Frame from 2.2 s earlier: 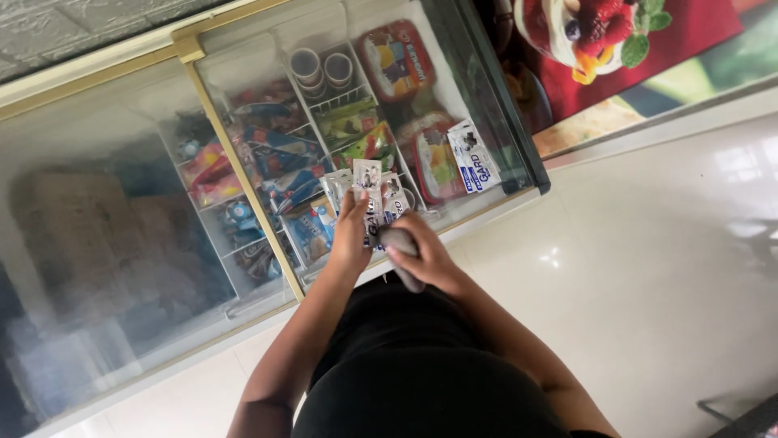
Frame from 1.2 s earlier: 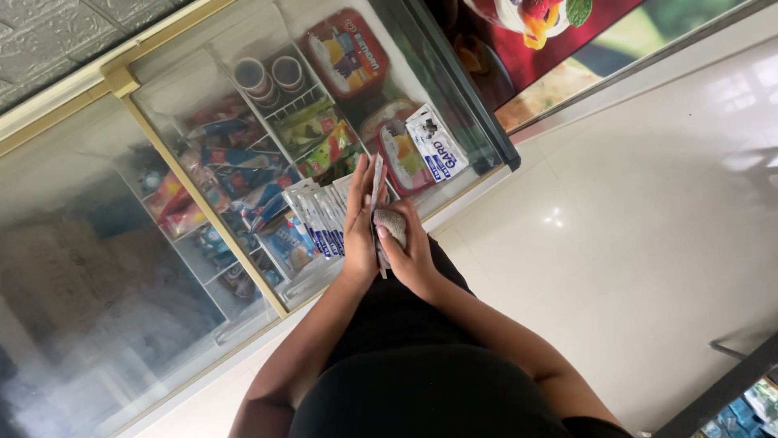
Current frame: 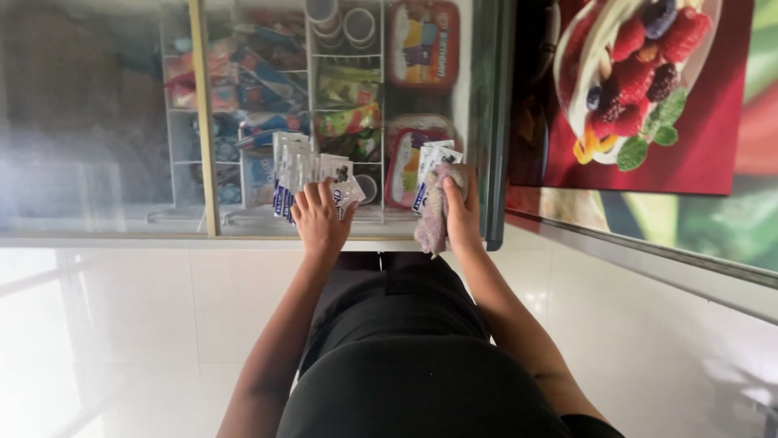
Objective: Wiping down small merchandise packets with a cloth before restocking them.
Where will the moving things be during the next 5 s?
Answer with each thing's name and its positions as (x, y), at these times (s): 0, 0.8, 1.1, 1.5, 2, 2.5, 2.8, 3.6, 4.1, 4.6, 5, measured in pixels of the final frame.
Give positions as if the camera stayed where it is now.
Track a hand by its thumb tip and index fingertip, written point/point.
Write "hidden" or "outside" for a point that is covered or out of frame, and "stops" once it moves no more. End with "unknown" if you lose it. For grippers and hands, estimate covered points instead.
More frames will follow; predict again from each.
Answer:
gray-pink cloth: (436, 209) (323, 231) (338, 191) (301, 199) (298, 231) (290, 241) (343, 240) (442, 231) (361, 200) (356, 163) (342, 208)
Gard sachet with black print: (338, 183) (306, 174) (309, 201) (292, 210) (255, 189) (288, 218) (337, 219) (427, 201) stops
Gard sachet with pink print: hidden (329, 180) (329, 180) (329, 180) (329, 180) (329, 180) (329, 180) (329, 180) (325, 180) (336, 187) (328, 198)
left hand: (354, 203)/(329, 179) (298, 180)/(302, 144) (287, 215)/(307, 181) (273, 221)/(287, 189) (247, 187)/(256, 174) (280, 194)/(308, 168) (333, 199)/(365, 178) (372, 199)/(361, 167) (331, 202)/(323, 174) (322, 195)/(328, 160) (321, 176)/(334, 149)
right hand: (452, 178)/(460, 162) (322, 212)/(327, 193) (333, 174)/(358, 161) (293, 179)/(305, 169) (305, 217)/(318, 199) (280, 228)/(293, 211) (347, 230)/(366, 218) (457, 208)/(462, 198) (359, 178)/(365, 168) (346, 153)/(358, 135) (335, 190)/(342, 179)

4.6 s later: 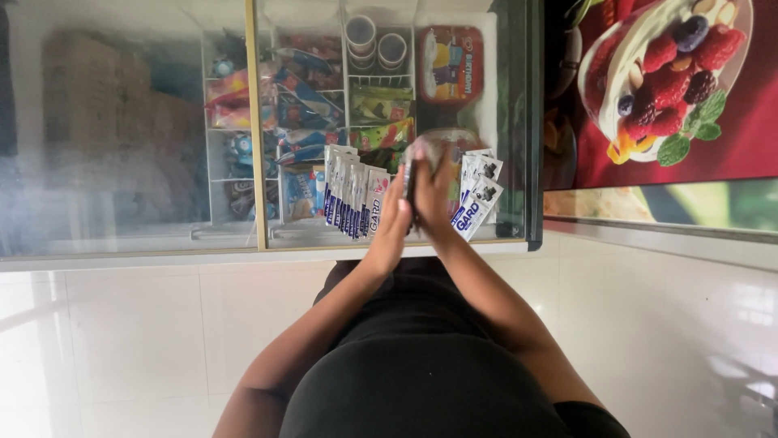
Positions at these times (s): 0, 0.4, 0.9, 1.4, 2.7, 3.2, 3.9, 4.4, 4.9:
gray-pink cloth: (419, 170) (405, 214) (408, 245) (411, 237) (485, 235) (414, 207) (397, 242) (420, 247) (479, 230)
Gard sachet with pink print: (407, 192) (395, 204) (399, 188) (403, 176) (481, 203) stops
Gard sachet with pink print: (377, 202) hidden hidden hidden (374, 191) (396, 208) (393, 185) (418, 201) (456, 213)
left hand: (398, 199)/(396, 168) (395, 182)/(397, 159) (388, 173)/(395, 175) (403, 165)/(418, 159) (400, 212)/(388, 175) (399, 209)/(395, 188) (394, 178)/(386, 147) (416, 204)/(428, 188) (468, 196)/(474, 189)
right hand: (412, 161)/(420, 145) (399, 197)/(404, 187) (396, 253)/(404, 231) (411, 223)/(420, 206) (502, 213)/(511, 201) (413, 193)/(421, 182) (407, 215)/(406, 207) (419, 238)/(434, 216) (483, 223)/(499, 203)

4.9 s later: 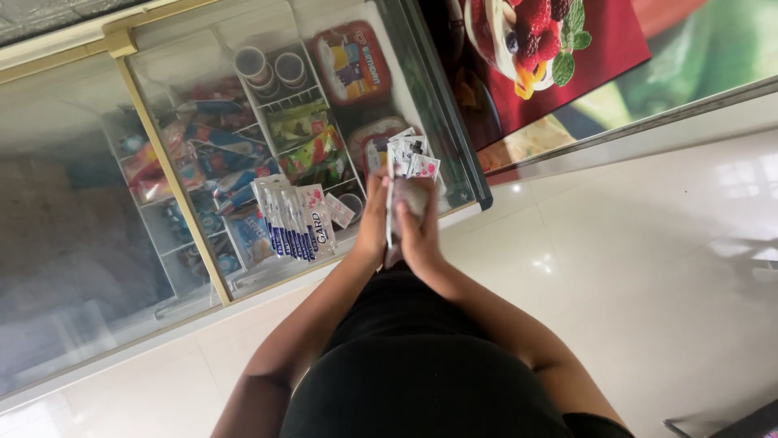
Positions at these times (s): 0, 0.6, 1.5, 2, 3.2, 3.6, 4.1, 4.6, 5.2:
gray-pink cloth: (407, 209) (415, 186) (441, 181) (350, 213) (320, 247) (362, 230) (357, 209) (405, 213) (468, 192)
Gard sachet with pink print: (390, 201) (398, 154) (420, 185) (420, 185) (420, 185) (420, 185) (420, 185) (420, 185) hidden
Gard sachet with pink print: (316, 220) (316, 220) (316, 220) (306, 212) (322, 206) (334, 237) (349, 247) (389, 224) (430, 185)
left hand: (390, 181)/(395, 172) (391, 153)/(394, 123) (342, 202)/(313, 184) (321, 229)/(315, 218) (311, 201)/(325, 183) (321, 213)/(335, 202) (333, 220)/(351, 205) (385, 201)/(390, 189) (415, 190)/(404, 170)
right hand: (407, 201)/(418, 177) (408, 182)/(410, 165) (456, 154)/(464, 137) (345, 191)/(351, 176) (318, 238)/(328, 215) (368, 210)/(374, 197) (352, 198)/(359, 182) (406, 191)/(411, 177) (493, 167)/(496, 157)

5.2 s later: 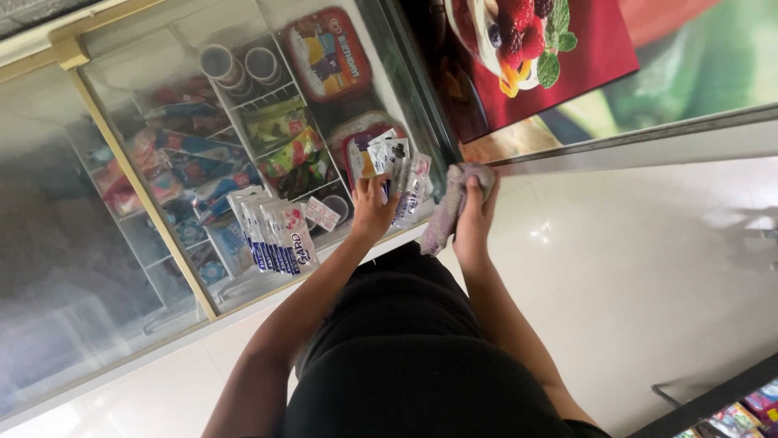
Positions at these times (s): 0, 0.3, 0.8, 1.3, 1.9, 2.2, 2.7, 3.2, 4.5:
gray-pink cloth: (451, 204) (410, 201) (324, 241) (276, 256) (311, 213) (303, 265) (394, 221) (428, 185) (453, 200)
Gard sachet with pink print: (415, 189) (420, 186) (429, 182) (429, 182) (429, 182) (429, 182) (429, 182) hidden hidden
Gard sachet with pink print: (295, 236) (295, 236) (287, 231) (248, 233) (293, 237) (293, 220) (359, 222) (411, 222) (427, 197)
left hand: (398, 196)/(386, 176) (347, 219)/(337, 206) (293, 247)/(274, 237) (235, 239)/(240, 205) (263, 244)/(278, 200) (272, 217)/(288, 185) (352, 215)/(351, 211) (402, 211)/(405, 187) (374, 199)/(361, 181)
right hand: (475, 180)/(479, 166) (410, 173)/(413, 166) (310, 219)/(315, 209) (269, 251)/(271, 228) (306, 198)/(318, 182) (308, 250)/(316, 231) (408, 201)/(421, 180) (421, 178)/(431, 158) (445, 173)/(446, 163)

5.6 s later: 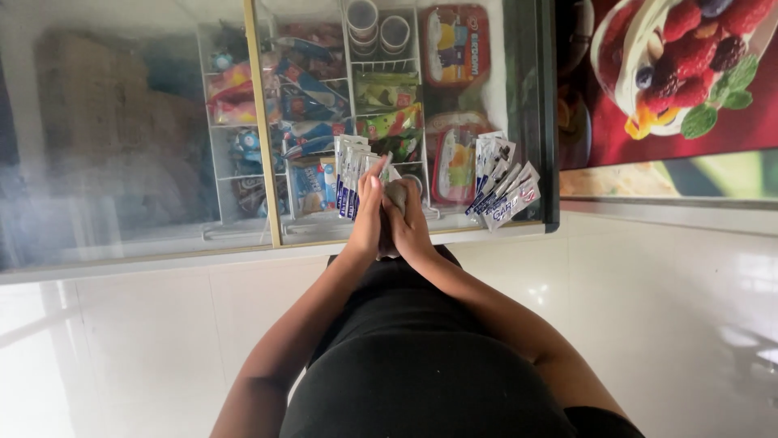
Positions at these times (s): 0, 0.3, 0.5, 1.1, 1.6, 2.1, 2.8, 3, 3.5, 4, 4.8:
gray-pink cloth: (393, 209) (450, 171) (399, 222) (428, 228) (433, 211) (458, 217) (474, 197) (456, 212) (406, 216) (399, 183) (403, 204)
Gard sachet with green print: (387, 176) (430, 182) (406, 174) (404, 177) (433, 165) (443, 173) (440, 187) stops
Gard sachet with green print: hidden (379, 192) (379, 192) (379, 192) (379, 192) (379, 192) (379, 192) (380, 191) (383, 177) (388, 190) (357, 170)
left hand: (376, 181)/(384, 161) (418, 198)/(419, 166) (402, 169)/(407, 142) (393, 169)/(396, 160) (420, 164)/(419, 135) (433, 170)/(434, 140) (424, 197)/(404, 173) (392, 204)/(369, 182) (395, 188)/(382, 185) (378, 176)/(381, 143) (348, 167)/(347, 166)
right hand: (389, 201)/(392, 185) (448, 159)/(464, 147) (401, 202)/(411, 187) (420, 220)/(429, 201) (427, 199)/(429, 186) (450, 193)/(444, 178) (473, 172)/(473, 155) (443, 189)/(441, 182) (399, 198)/(394, 177) (397, 172)/(404, 159) (414, 179)/(414, 167)

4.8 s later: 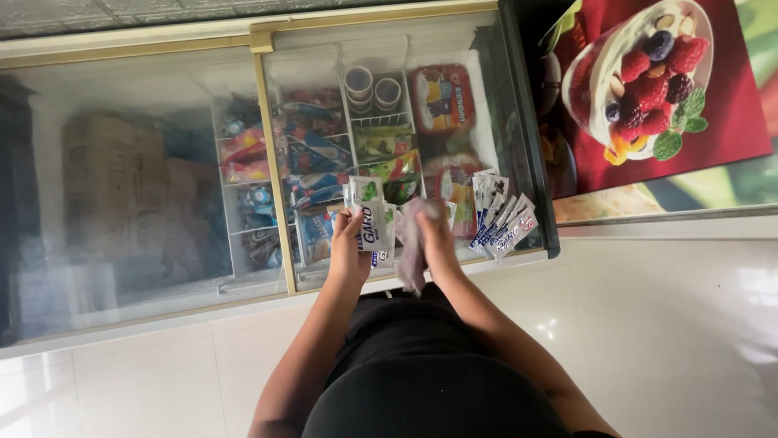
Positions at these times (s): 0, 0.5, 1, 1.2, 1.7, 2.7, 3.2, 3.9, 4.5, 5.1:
gray-pink cloth: (413, 241) (421, 230) (429, 238) (453, 197) (476, 211) (432, 199) (447, 187) (450, 212) (428, 255) (470, 215)
Gard sachet with green print: (368, 213) (411, 208) (436, 191) (443, 212) (446, 221) stops
Gard sachet with green print: hidden (385, 230) (385, 230) (385, 230) (392, 221) (431, 221) (445, 220) (430, 234) (402, 230) (437, 235)
left hand: (361, 211)/(359, 209) (402, 210)/(414, 187) (412, 191)/(415, 171) (429, 209)/(443, 195) (426, 229)/(403, 205) (421, 224)/(412, 197) (437, 226)/(421, 202) (409, 221)/(419, 214) (399, 223)/(396, 194) (434, 238)/(422, 224)
right hand: (422, 216)/(420, 206) (417, 220)/(421, 202) (420, 228)/(422, 213) (442, 184)/(447, 172) (480, 186)/(487, 175) (423, 187)/(426, 175) (432, 185)/(436, 179) (441, 205)/(440, 193) (420, 240)/(410, 221) (490, 188)/(499, 165)

